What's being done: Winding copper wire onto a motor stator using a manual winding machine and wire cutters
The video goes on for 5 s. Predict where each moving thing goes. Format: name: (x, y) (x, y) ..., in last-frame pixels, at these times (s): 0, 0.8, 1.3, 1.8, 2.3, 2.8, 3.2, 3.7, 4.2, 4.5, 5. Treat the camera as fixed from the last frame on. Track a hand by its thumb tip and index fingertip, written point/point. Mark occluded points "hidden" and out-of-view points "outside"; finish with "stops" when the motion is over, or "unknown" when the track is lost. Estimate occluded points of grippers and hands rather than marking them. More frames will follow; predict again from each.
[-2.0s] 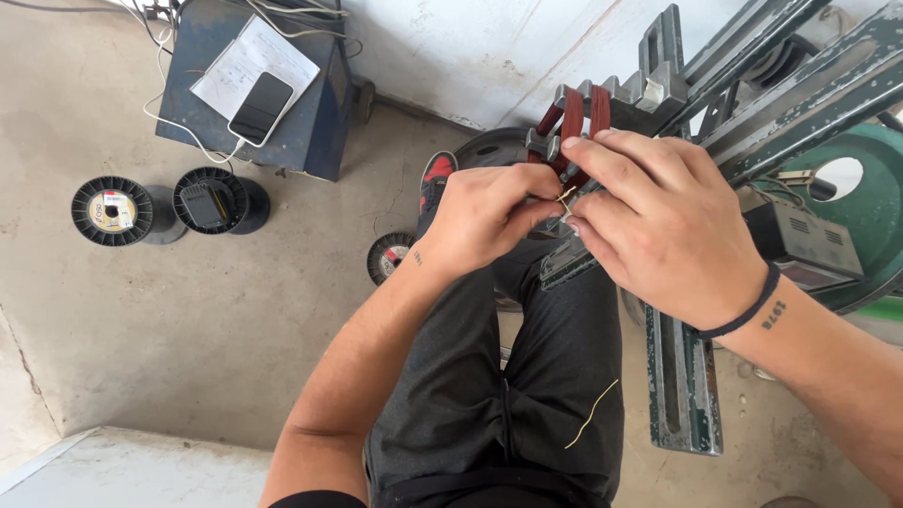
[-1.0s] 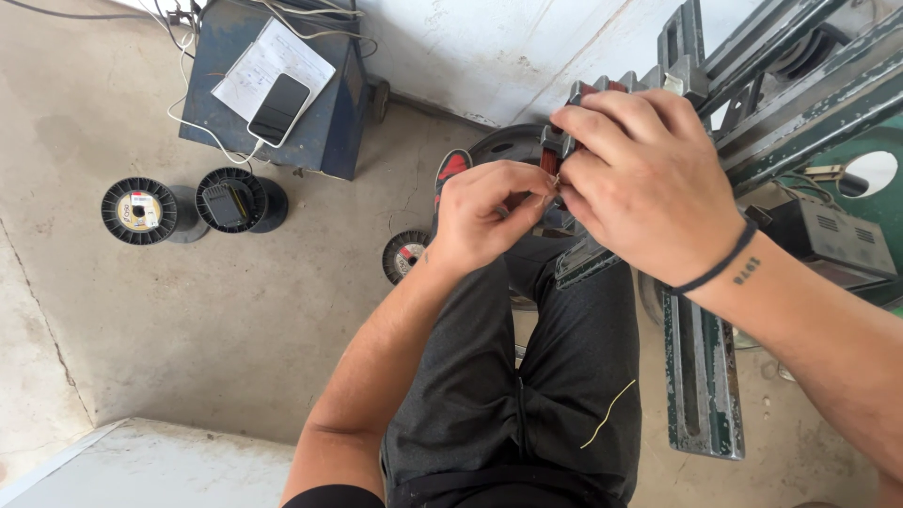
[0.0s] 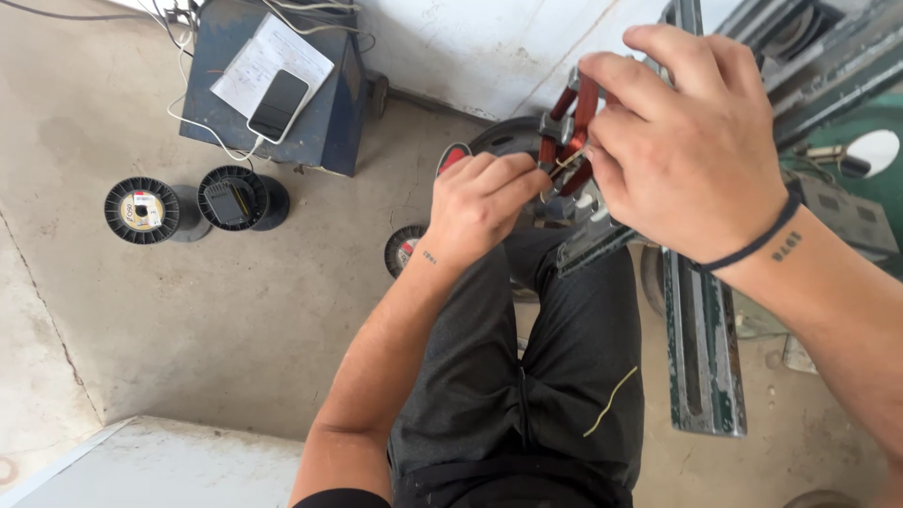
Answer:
yellow tie string: (611, 401) (700, 463) (759, 463) (815, 334) (562, 471) outside outside outside outside outside outside
yellow tie string: hidden hidden hidden hidden hidden hidden hidden (468, 332) (524, 334) (568, 335) (682, 337)
left hand: (522, 175)/(546, 183) (635, 451)/(629, 411) (680, 434)/(672, 430) (747, 334)/(735, 331) (560, 488)/(559, 492) outside outside unknown
right hand: (593, 130)/(613, 137) (674, 474)/(675, 470) (620, 475)/(610, 477) (659, 439)/(650, 442) (779, 333)/(773, 332) (777, 358)/(779, 359) (624, 351)/(624, 345) (493, 335)/(488, 322) (498, 330)/(497, 325) (576, 364)/(579, 363) (708, 345)/(704, 341)

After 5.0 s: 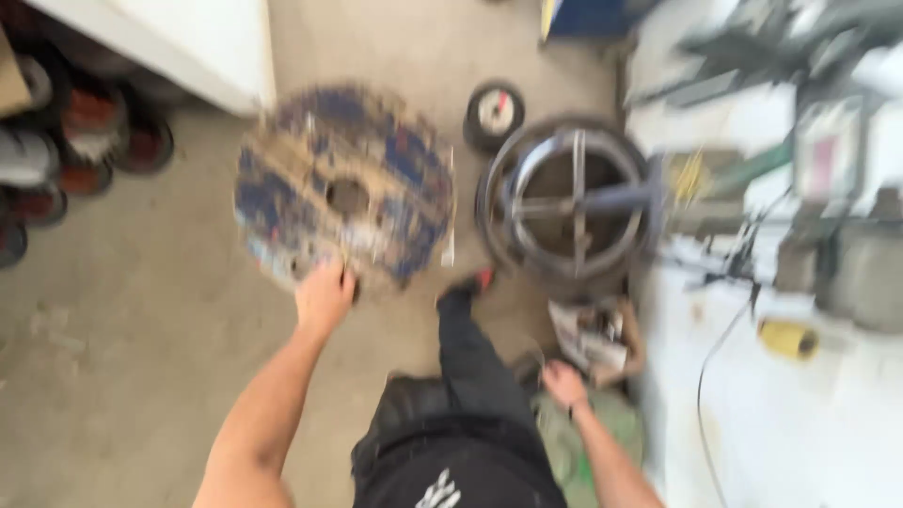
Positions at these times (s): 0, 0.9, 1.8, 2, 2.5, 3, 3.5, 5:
yellow tie string: (371, 203) (425, 81) (473, 177) (481, 181) (478, 169) stops
yellow tie string: (536, 353) hidden (606, 201) (618, 187) (596, 195) (591, 170) (590, 164) outside
left hand: (349, 273)/(341, 282) (422, 72)/(423, 75) (487, 154)/(486, 157) (483, 153)/(483, 148) (478, 164)/(503, 164) (578, 131)/(600, 137) (589, 154)/(588, 158) outside
right hand: (541, 374)/(540, 376) (576, 312)/(566, 309) (602, 209)/(600, 210) (612, 198)/(609, 201) (591, 212)/(589, 209) (570, 178)/(553, 188) (593, 172)/(582, 182) (563, 185)/(556, 193)

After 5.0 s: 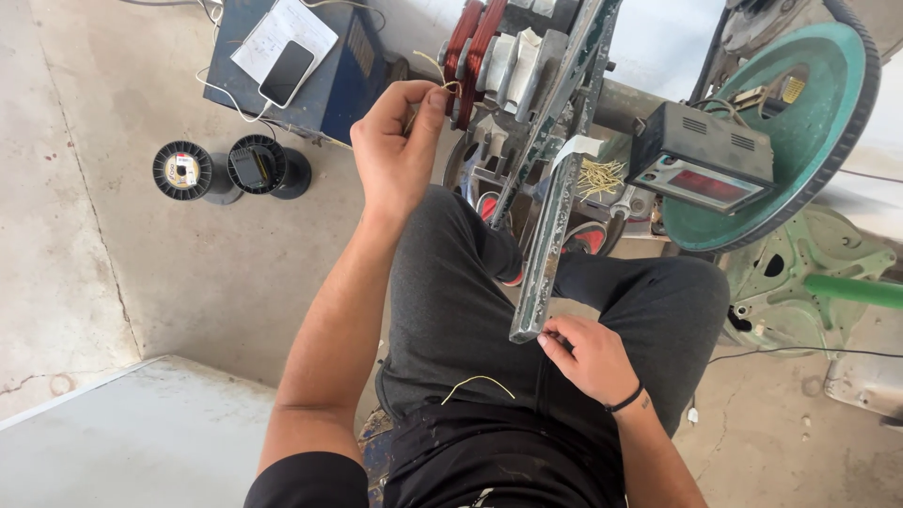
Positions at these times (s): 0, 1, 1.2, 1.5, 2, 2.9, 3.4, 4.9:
yellow tie string: (450, 87) (441, 96) (443, 97) (431, 107) (420, 111) (444, 111) (472, 120) hidden
left hand: (437, 95)/(442, 101) (438, 54)/(411, 104) (440, 52)/(485, 116) (417, 49)/(481, 116) (417, 48)/(432, 109) (414, 139)/(416, 139) (466, 139)/(473, 126) (437, 137)/(449, 128)
right hand: (544, 336)/(547, 340) (550, 338)/(559, 344) (554, 340)/(569, 344) (567, 238)/(567, 272) (464, 86)/(483, 122) (495, 106)/(499, 140) (474, 118)/(491, 139) (459, 105)/(462, 104)

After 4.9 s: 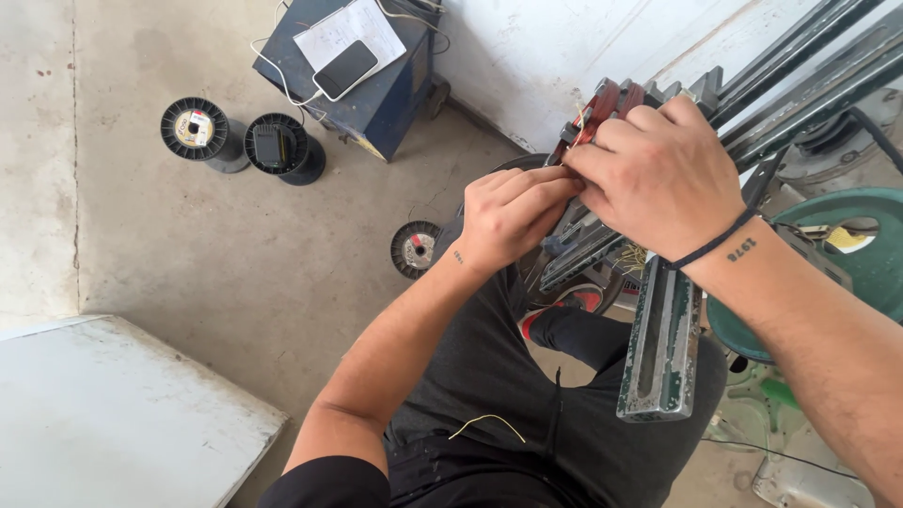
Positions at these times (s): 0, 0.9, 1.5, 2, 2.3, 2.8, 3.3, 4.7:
yellow tie string: hidden (583, 162) (601, 161) (581, 168) (575, 171) (565, 176) (569, 161) (575, 151)
metal winding arm with stepped former and copper coils: (691, 141) (691, 141) (691, 141) (691, 141) (691, 141) (691, 141) (691, 141) (669, 155)
left hand: (565, 192)/(576, 187) (536, 185)/(562, 188) (573, 173)/(585, 169) (578, 185)/(581, 180) (569, 181)/(573, 186) (567, 177)/(563, 171) (565, 178)/(570, 183) (571, 289)/(562, 237)
right hand: (581, 166)/(585, 166) (626, 125)/(646, 151) (624, 140)/(646, 169) (589, 188)/(605, 200) (592, 174)/(585, 168) (586, 170)/(606, 173) (592, 159)/(592, 170) (664, 391)/(673, 374)

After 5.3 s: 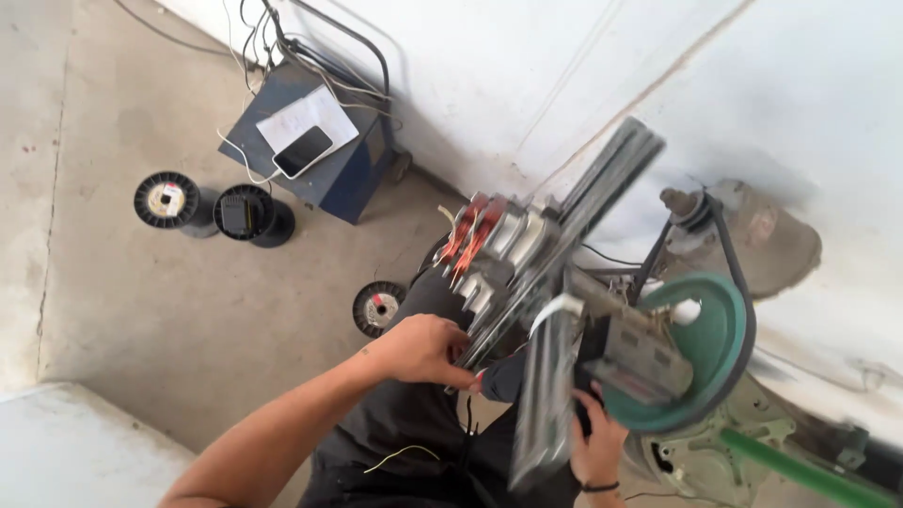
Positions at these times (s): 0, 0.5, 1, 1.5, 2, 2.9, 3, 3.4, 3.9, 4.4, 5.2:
yellow tie string: (404, 450) (404, 450) hidden hidden hidden (428, 482) (428, 477) (453, 479) (478, 462) (486, 446) (496, 436)
metal winding arm with stepped former and copper coils: (536, 261) (531, 307) (531, 307) (531, 307) (535, 265) (511, 274) (513, 264) (517, 273) stops
large green pulley wheel: (677, 350) (676, 363) (676, 363) (676, 363) (682, 354) (679, 367) (680, 367) (681, 380) stops
left hand: (479, 389)/(450, 363) (421, 494)/(431, 476) (430, 485)/(429, 481) outside/(448, 487) (439, 478)/(439, 479) (417, 484)/(421, 479) (417, 490)/(423, 476) (443, 483)/(431, 475) (472, 470)/(471, 461) (479, 438)/(468, 455) (486, 438)/(487, 433)
right hand: (575, 412)/(576, 392) (554, 427)/(562, 417) (550, 431)/(553, 422) (601, 458)/(639, 441) (592, 417)/(618, 396) (563, 391)/(614, 380) (563, 386)/(608, 374) (528, 439)/(538, 417) (485, 456)/(479, 470) (488, 446)/(487, 442) (499, 440)/(499, 434)

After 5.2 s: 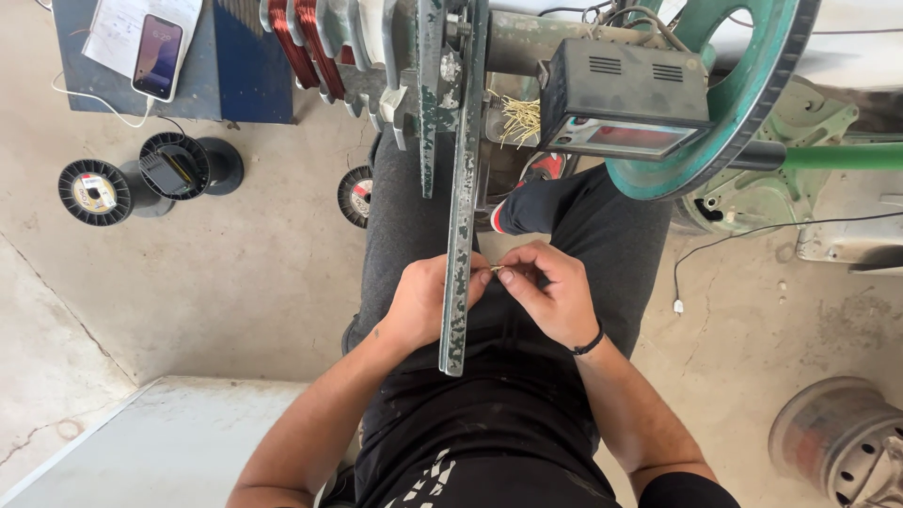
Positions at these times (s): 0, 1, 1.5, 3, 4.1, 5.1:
yellow tie string: (495, 268) (496, 275) (498, 266) (589, 220) (553, 287) (633, 290)
left hand: (487, 274)/(488, 268) (488, 277)/(488, 276) (487, 273)/(489, 276) (333, 229)/(330, 225) (538, 295)/(534, 301) (528, 290)/(534, 284)
right hand: (502, 269)/(501, 264) (498, 281)/(497, 271) (510, 270)/(505, 268) (608, 222)/(602, 223) (573, 285)/(572, 282) (686, 314)/(685, 308)

